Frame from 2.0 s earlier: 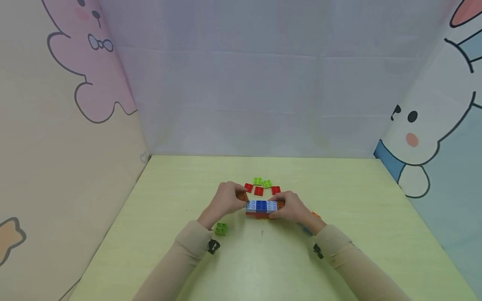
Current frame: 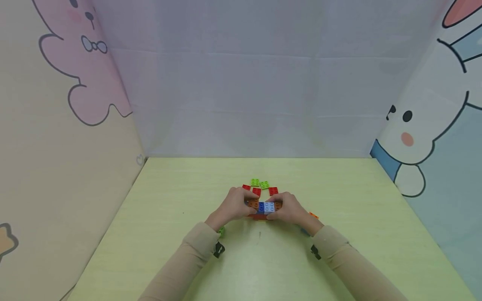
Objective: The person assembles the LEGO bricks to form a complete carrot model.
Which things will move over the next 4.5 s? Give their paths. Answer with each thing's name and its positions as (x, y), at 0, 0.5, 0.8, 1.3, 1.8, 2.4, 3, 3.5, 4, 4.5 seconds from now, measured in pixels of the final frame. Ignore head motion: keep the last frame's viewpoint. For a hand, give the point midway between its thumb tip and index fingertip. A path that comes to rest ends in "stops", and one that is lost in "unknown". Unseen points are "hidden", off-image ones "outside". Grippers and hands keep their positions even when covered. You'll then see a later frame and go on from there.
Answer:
right hand: (264, 211) (264, 211) (264, 211) (264, 211) (264, 211) (264, 211) (264, 211) (265, 212) (269, 211) (291, 210)

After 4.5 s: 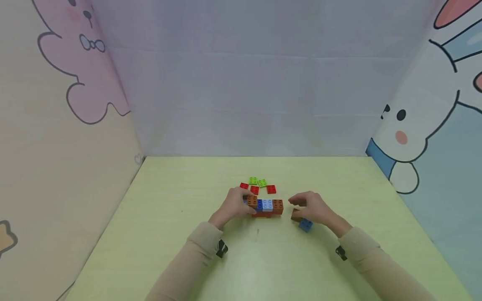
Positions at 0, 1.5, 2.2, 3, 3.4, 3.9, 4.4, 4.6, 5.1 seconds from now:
orange square LEGO brick: hidden (312, 211) (299, 200) (276, 198) (273, 200) stops
right hand: (288, 207) (305, 212) (291, 199) (267, 199) (266, 202) stops

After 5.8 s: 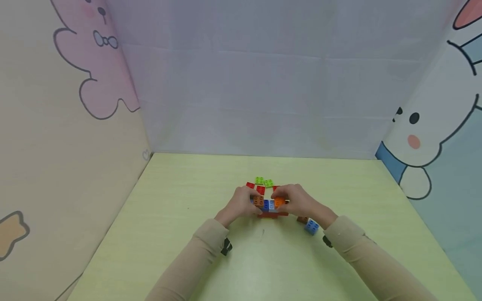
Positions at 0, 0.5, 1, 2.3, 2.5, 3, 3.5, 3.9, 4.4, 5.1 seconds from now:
brown square LEGO brick: (302, 219) (302, 219) (302, 219) (302, 219) (302, 219) (302, 216) (302, 215) (301, 206) (289, 190) (275, 188)
right hand: (271, 205) (271, 203) (271, 203) (283, 207) (289, 208) (295, 215) (296, 216) (295, 205) (283, 190) (268, 188)

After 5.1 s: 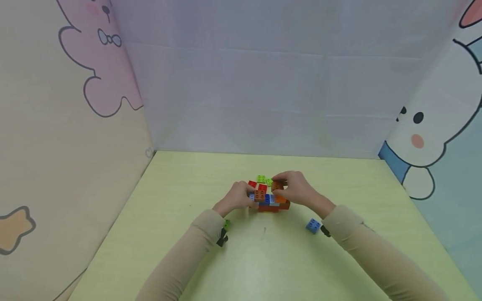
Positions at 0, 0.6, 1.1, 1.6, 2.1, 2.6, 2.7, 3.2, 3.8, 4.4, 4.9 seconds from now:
brown square LEGO brick: (277, 186) (273, 190) (271, 191) (271, 194) (269, 196) stops
left hand: (257, 200) (257, 202) (257, 203) (257, 202) (258, 201) (258, 203) (258, 203) (257, 202) (256, 203) (232, 219) (228, 226)
right hand: (270, 186) (263, 191) (263, 194) (263, 197) stops

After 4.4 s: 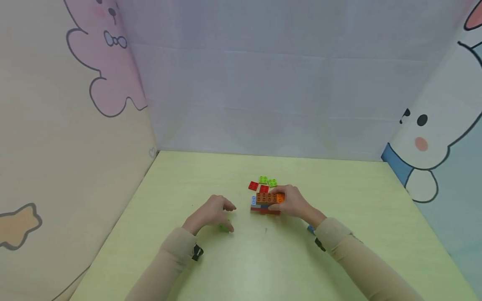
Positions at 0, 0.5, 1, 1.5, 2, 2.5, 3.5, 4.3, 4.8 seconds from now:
lime green square LEGO brick: (224, 227) (226, 223) (229, 218) (236, 200) (253, 192) (264, 194) stops
left hand: (234, 219) (230, 226) (232, 222) (240, 203) (258, 196) (271, 197) stops

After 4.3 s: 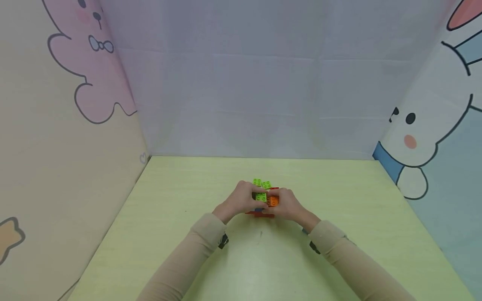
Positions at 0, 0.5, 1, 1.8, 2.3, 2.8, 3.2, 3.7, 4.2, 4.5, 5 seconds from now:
blue square LEGO brick: (304, 232) (304, 232) (304, 232) (304, 232) (304, 232) (304, 232) (304, 232) (308, 227) (301, 211) (293, 199) (277, 196)
right hand: (261, 203) (261, 203) (261, 205) (261, 206) (262, 206) (277, 207) (298, 221) (305, 230) (298, 212) (290, 200) (273, 197)

